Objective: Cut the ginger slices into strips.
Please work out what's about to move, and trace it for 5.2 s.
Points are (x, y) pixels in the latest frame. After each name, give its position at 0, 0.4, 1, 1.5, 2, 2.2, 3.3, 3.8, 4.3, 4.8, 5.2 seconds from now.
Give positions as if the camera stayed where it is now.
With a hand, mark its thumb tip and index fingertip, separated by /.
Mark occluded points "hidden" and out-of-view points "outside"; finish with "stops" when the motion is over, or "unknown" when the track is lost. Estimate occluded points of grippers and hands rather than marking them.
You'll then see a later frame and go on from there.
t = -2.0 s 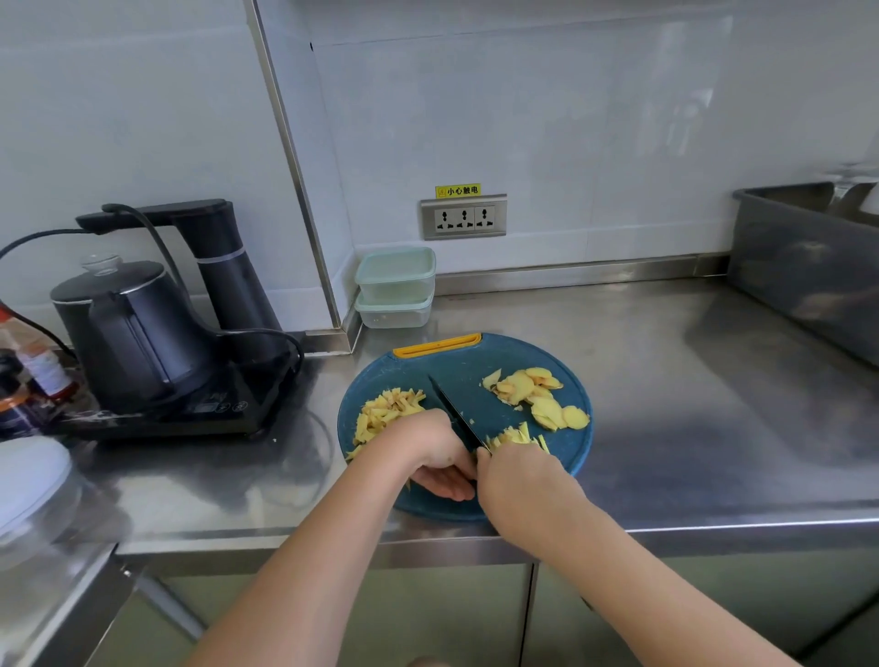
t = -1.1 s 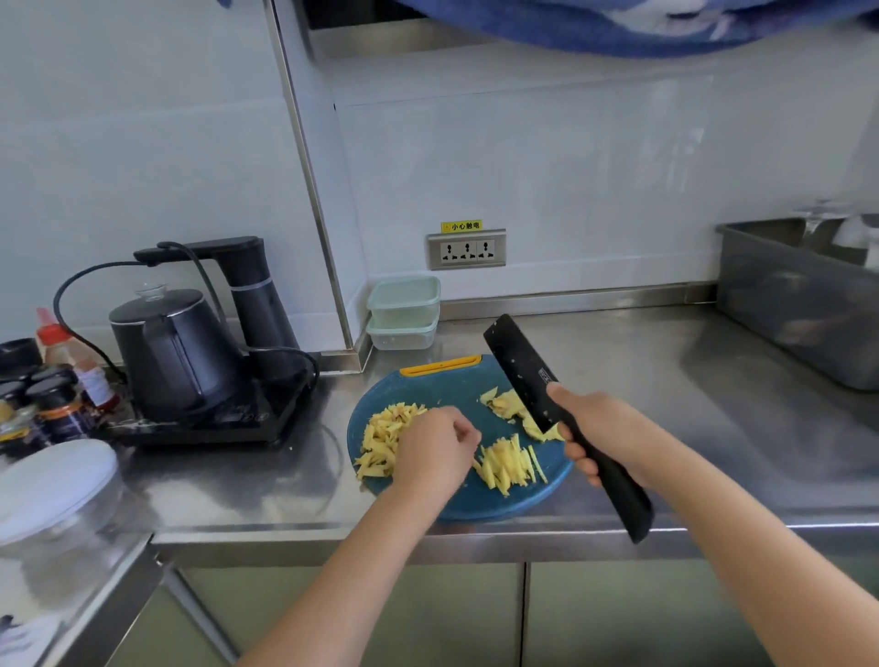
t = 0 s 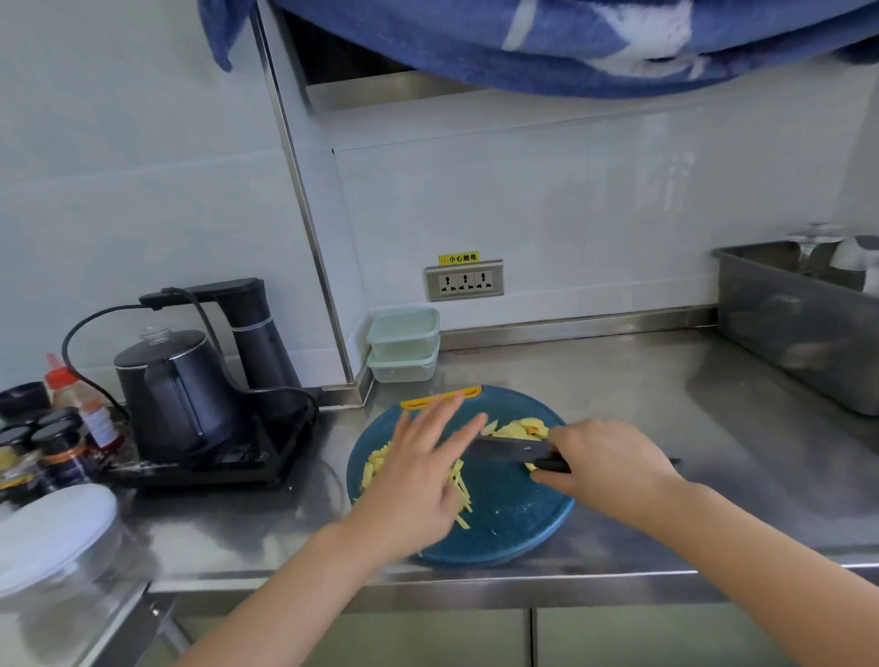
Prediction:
black kitchen knife: (538, 452) (516, 464) (595, 415) (593, 429) (582, 430) stops
stack of large ginger slices: (525, 432) (525, 432) (525, 432) (525, 432) (525, 432) (525, 432) (525, 432) (525, 432) (525, 432) (525, 432) (528, 476)
left hand: (446, 467)/(483, 408) (493, 519)/(499, 436) (432, 450)/(438, 430) (504, 433)/(508, 405) (514, 439)/(507, 426) (501, 423)/(497, 431) (535, 446)/(504, 468) (540, 459)/(523, 442) (530, 447)/(505, 456) (526, 441)/(532, 441) (510, 453)/(514, 457)
right hand: (528, 463)/(555, 452) (512, 460)/(523, 445) (602, 419)/(639, 436) (604, 435)/(619, 441) (586, 434)/(603, 432) stops

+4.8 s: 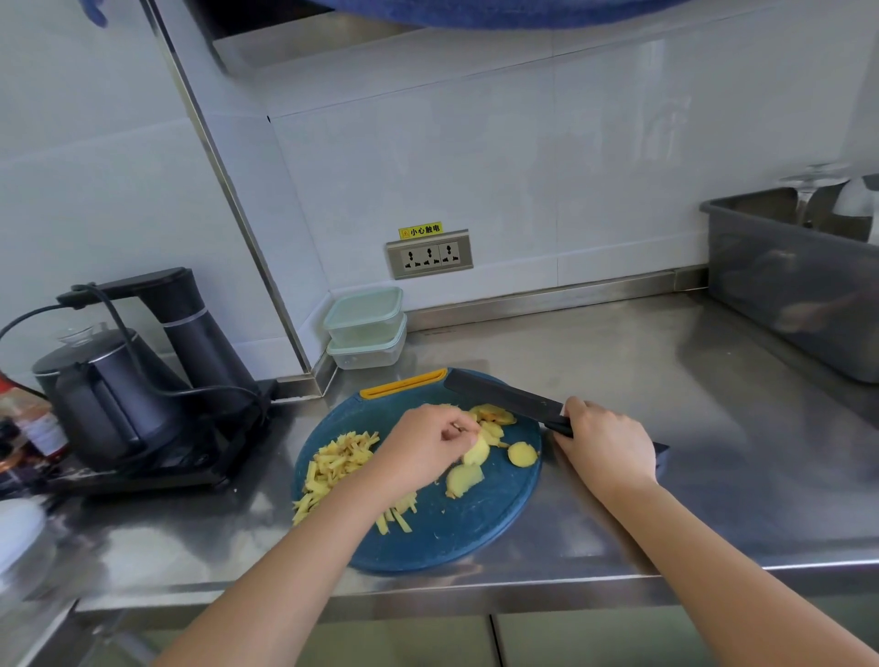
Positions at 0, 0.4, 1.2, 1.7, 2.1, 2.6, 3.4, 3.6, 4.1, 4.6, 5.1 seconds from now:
black kitchen knife: (544, 411) (544, 411) (544, 411) (549, 408) (545, 408) (544, 409) (539, 407) (540, 407) (514, 446) (511, 479) (512, 489)
left hand: (475, 432)/(484, 431) (460, 445)/(465, 449) (476, 461)/(470, 465) (482, 440)/(482, 415) (468, 430)/(468, 410) (475, 439)/(472, 401) (460, 449)/(480, 436) (463, 463)/(465, 464) (467, 465)/(463, 493) (480, 479)/(464, 465) (465, 480)/(467, 481)
right hand: (549, 417)/(571, 414) (549, 416)/(573, 417) (551, 417)/(569, 414) (554, 413)/(572, 409) (546, 413)/(566, 410) (545, 413)/(566, 407) (548, 413)/(569, 412) (550, 414)/(569, 409) (517, 449)/(565, 478) (509, 480)/(558, 507) (512, 495)/(551, 516)

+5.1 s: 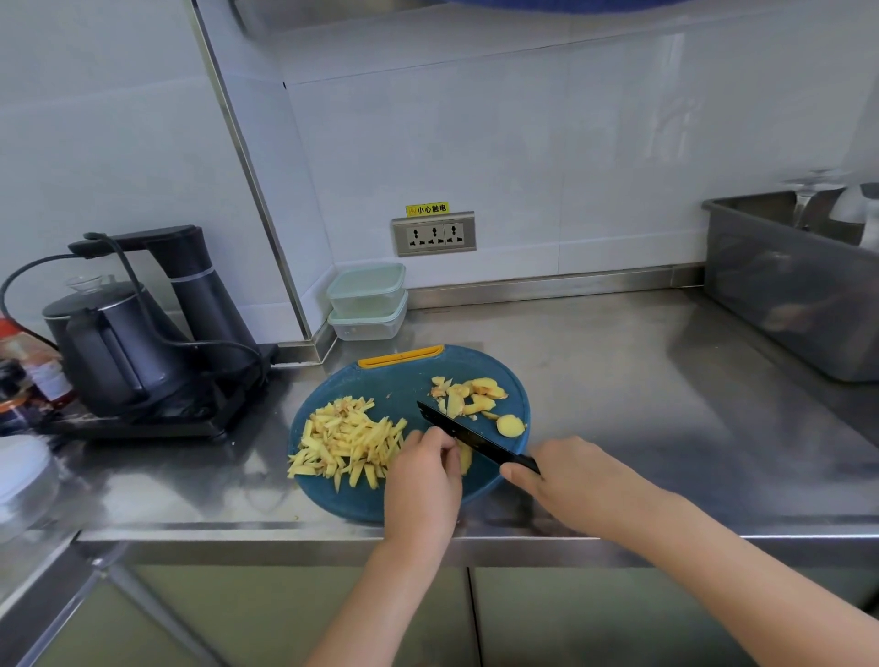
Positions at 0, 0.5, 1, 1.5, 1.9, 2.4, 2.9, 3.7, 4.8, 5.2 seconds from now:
black kitchen knife: (499, 454) (499, 457) (503, 461) (497, 457) (490, 455) (492, 450) (491, 455) (487, 450) (473, 445) (475, 457)
left hand: (454, 444)/(456, 446) (470, 462)/(460, 440) (466, 457)/(460, 453) (467, 454)/(459, 455) (466, 454)/(460, 456) (459, 455)/(460, 456) (460, 452)/(460, 458) (456, 455)/(458, 456) (451, 461)/(457, 455) (450, 461)/(456, 460)
right hand: (498, 459)/(533, 481) (499, 466)/(540, 494) (504, 470)/(546, 502) (500, 458)/(548, 498) (491, 460)/(535, 497) (495, 445)/(522, 483) (490, 450)/(522, 493) (493, 438)/(521, 487) (473, 440)/(500, 482) (476, 450)/(509, 493)

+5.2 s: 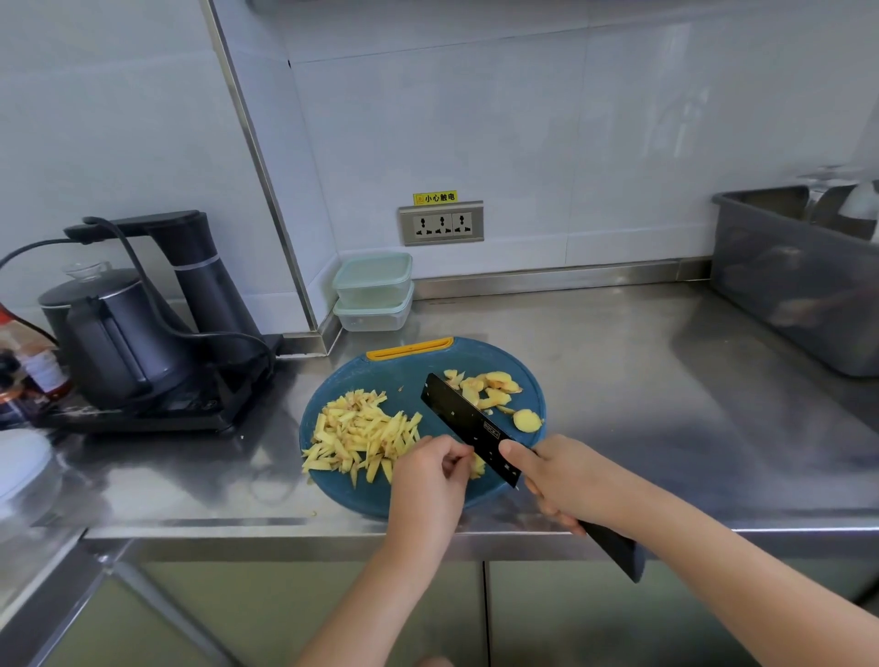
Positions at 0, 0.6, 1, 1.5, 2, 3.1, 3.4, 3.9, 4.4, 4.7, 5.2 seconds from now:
black kitchen knife: (499, 452) (498, 450) (500, 455) (499, 455) (488, 453) (482, 458) (478, 446) (517, 403) (519, 410) (495, 429) (474, 426)
stack of large ginger slices: (477, 466) (476, 466) (476, 467) (475, 468) (473, 469) (470, 471) (469, 471) (480, 456) (416, 442) stops
left hand: (469, 456)/(475, 455) (468, 455)/(476, 453) (469, 454)/(473, 455) (469, 453)/(474, 453) (466, 458)/(475, 458) (461, 457)/(470, 458) (462, 457)/(469, 458) (460, 439)/(467, 424) (437, 458)/(444, 452) (388, 417)/(403, 369) (483, 485)/(475, 392)
right hand: (499, 446)/(535, 489) (497, 445)/(522, 484) (503, 450)/(528, 485) (497, 446)/(529, 494) (490, 449)/(513, 487) (511, 474)/(508, 442) (484, 457)/(495, 479) (517, 390)/(541, 442) (520, 398)/(549, 449) (488, 436)/(520, 442) (482, 422)/(492, 411)

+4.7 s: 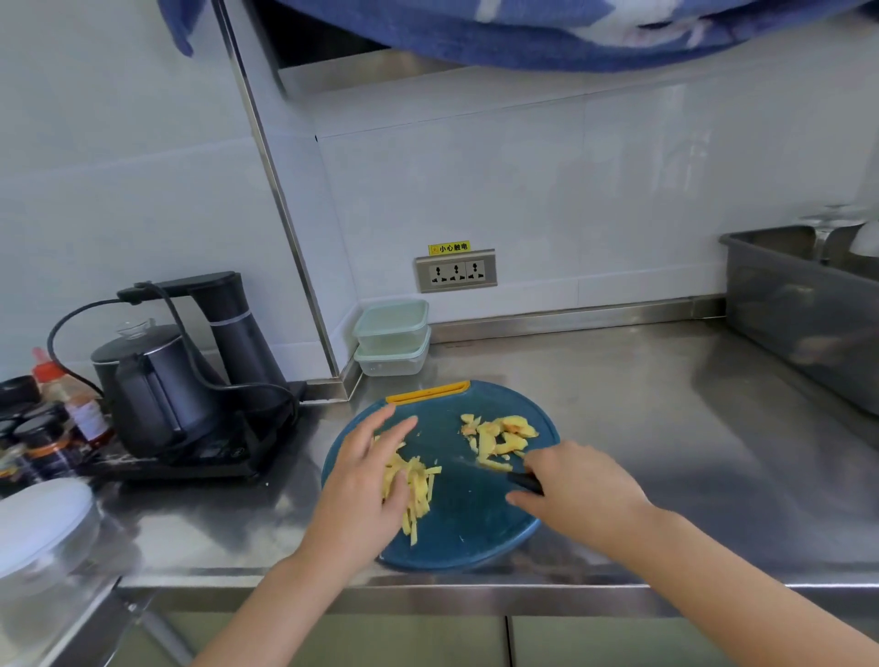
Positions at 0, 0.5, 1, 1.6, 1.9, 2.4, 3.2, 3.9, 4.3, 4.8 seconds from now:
black kitchen knife: (511, 476) (490, 474) (556, 405) (554, 416) (560, 420) stops
stack of small ginger slices: (515, 425) (515, 425) (515, 425) (515, 425) (515, 425) (523, 427) (511, 478) (509, 485) (501, 488) (496, 493)
left hand: (406, 465)/(420, 417) (500, 534)/(490, 439) (432, 491)/(423, 438) (459, 413)/(476, 399) (516, 409)/(514, 404) (537, 432)/(532, 413) (511, 471)/(513, 460) (520, 480)/(510, 460) (510, 478)/(503, 456) (511, 490)/(503, 460)
right hand: (504, 483)/(537, 489) (498, 469)/(508, 458) (567, 405)/(591, 412) (569, 415)/(576, 419) (589, 470)/(589, 447) (583, 430)/(584, 425) (585, 430)/(585, 426) (576, 424)/(586, 422) (573, 425)/(584, 422) (562, 418)/(594, 450)

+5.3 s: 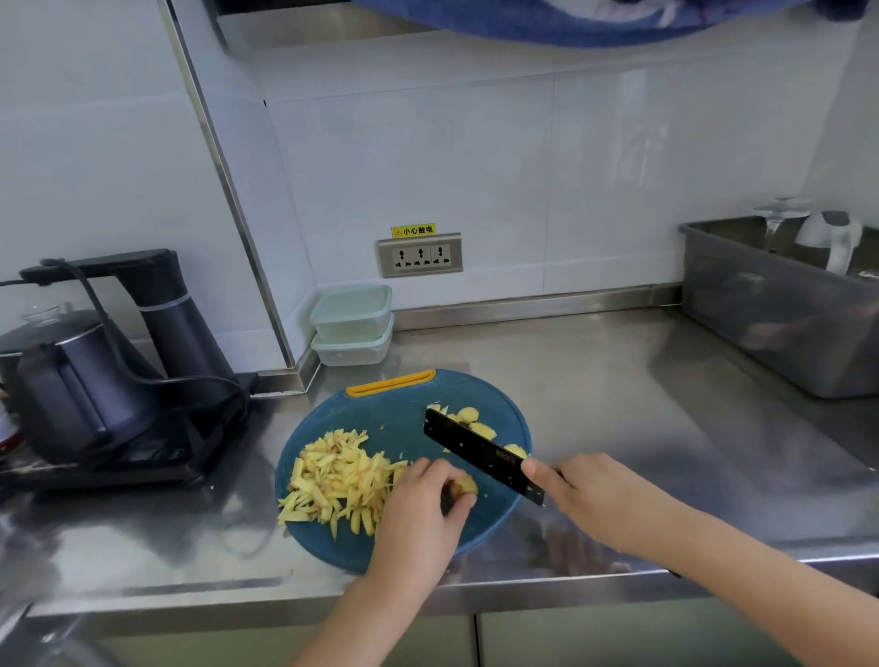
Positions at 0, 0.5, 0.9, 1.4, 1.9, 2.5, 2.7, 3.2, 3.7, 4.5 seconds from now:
black kitchen knife: (519, 474) (501, 478) (492, 473) (501, 473) (486, 475) (496, 475) (495, 474) (482, 478) (497, 470) (480, 482)
right hand: (524, 459)/(577, 503) (505, 465)/(544, 505) (496, 459)/(514, 497) (505, 454)/(542, 504) (490, 457)/(518, 499) (496, 454)/(530, 503) (497, 456)/(531, 506) (485, 459)/(516, 508) (498, 453)/(527, 503) (483, 466)/(510, 515)

